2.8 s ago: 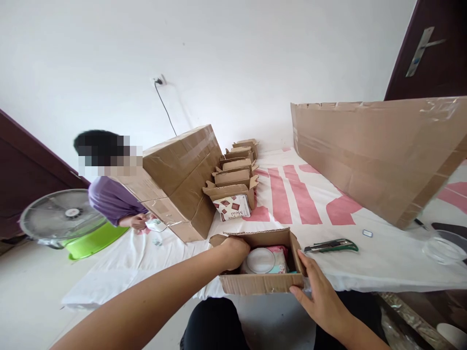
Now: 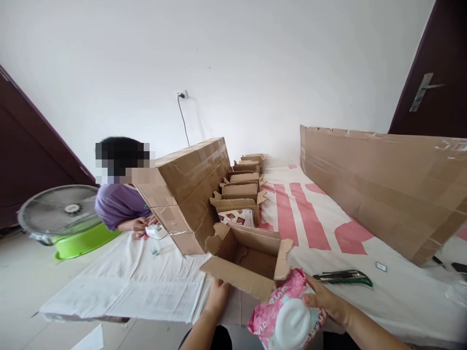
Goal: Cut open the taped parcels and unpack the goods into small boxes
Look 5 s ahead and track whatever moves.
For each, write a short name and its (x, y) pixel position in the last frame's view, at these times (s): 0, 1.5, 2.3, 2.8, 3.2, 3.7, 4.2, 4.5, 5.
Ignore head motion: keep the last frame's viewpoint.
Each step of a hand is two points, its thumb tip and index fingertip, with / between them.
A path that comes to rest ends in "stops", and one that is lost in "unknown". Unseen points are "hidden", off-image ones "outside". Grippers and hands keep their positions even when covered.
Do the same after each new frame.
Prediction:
small open cardboard box: (248, 261) (244, 239) (226, 227) stops
pink wet wipes pack: (287, 313) (271, 281) (252, 279) (248, 278) (239, 266) (238, 266) (238, 264) (237, 262) (234, 263)
left hand: (231, 270)/(227, 266) (227, 267)/(223, 269) (230, 272)/(234, 260) (239, 290)/(231, 257) (234, 276)/(218, 256) (233, 274)/(222, 259) (230, 270)/(222, 258) (225, 269)/(213, 259) (222, 271)/(210, 266)
right hand: (308, 299)/(289, 279) (284, 267)/(281, 260) (264, 273)/(264, 257) (261, 286)/(265, 261) (266, 281)/(265, 263) (266, 280)/(267, 262) (259, 262)/(264, 243) (256, 273)/(259, 250) (256, 278)/(254, 256)

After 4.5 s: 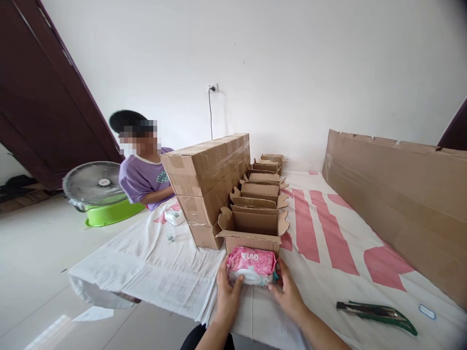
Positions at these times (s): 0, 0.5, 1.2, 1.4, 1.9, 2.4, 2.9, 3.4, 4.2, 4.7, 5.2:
pink wet wipes pack: (252, 266) (248, 267) (246, 266) stops
left hand: (240, 272)/(228, 258) (237, 274)/(224, 265) (236, 273)/(227, 265) (234, 272)/(224, 264) (234, 272)/(223, 263) (234, 272)/(222, 261) (234, 271)/(222, 260) (238, 272)/(223, 260) (232, 271)/(224, 270) stops
right hand: (271, 283)/(276, 258) (270, 289)/(270, 264) (267, 300)/(264, 272) (264, 312)/(260, 277) (265, 315)/(258, 279) (267, 314)/(258, 278) (267, 310)/(258, 279) stops

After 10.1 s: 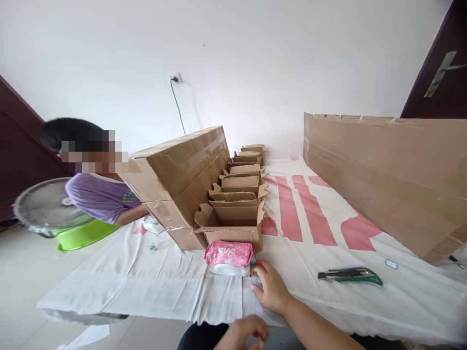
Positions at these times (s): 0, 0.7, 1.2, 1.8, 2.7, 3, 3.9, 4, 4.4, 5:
small taped cardboard parcel: hidden (94, 289) (94, 289) (94, 289) (141, 280) (160, 283) (257, 295) (257, 295) (249, 300) (239, 313)
green utility knife: (351, 276) (351, 276) (351, 276) (351, 276) (351, 276) (351, 276) (347, 277) (347, 278) (315, 250) (244, 279)
left hand: (255, 325)/(260, 322) (233, 269)/(236, 262) (231, 273)/(231, 264) (119, 308)/(91, 312) (113, 264)/(103, 262) unknown
right hand: (255, 287)/(250, 276) (257, 285)/(250, 272) (257, 284)/(250, 272) (257, 284)/(251, 275) (256, 284)/(251, 277) (257, 286)/(250, 277) (346, 280)/(339, 268) (351, 281)/(342, 270) (318, 255)/(314, 242) (256, 273)/(244, 274)

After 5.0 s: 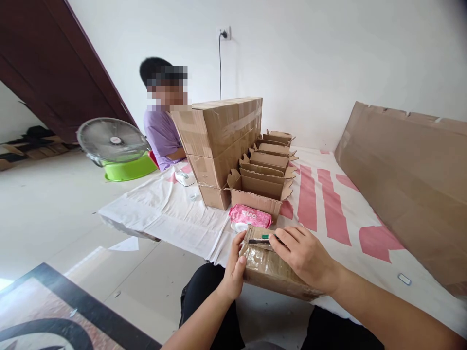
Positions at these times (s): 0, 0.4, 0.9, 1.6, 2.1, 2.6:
small taped cardboard parcel: (277, 263) (285, 260) (289, 257) (292, 255) (290, 256) (287, 256)
green utility knife: (276, 241) (308, 248) (347, 258) (351, 273) hidden hidden
right hand: (283, 241)/(270, 239) (314, 249)/(299, 249) (359, 262)/(337, 260) (355, 276)/(344, 267) (325, 265)/(307, 269) (331, 263)/(318, 267)

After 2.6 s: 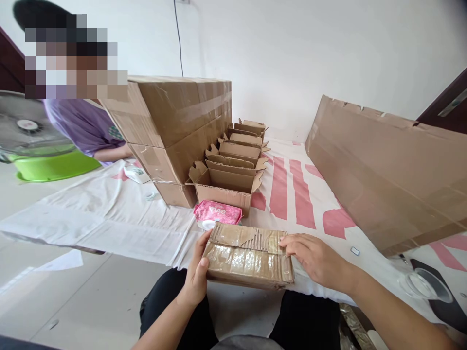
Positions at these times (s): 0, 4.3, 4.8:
left hand: (203, 257)/(210, 233) (207, 253)/(213, 235) (215, 254)/(214, 244)

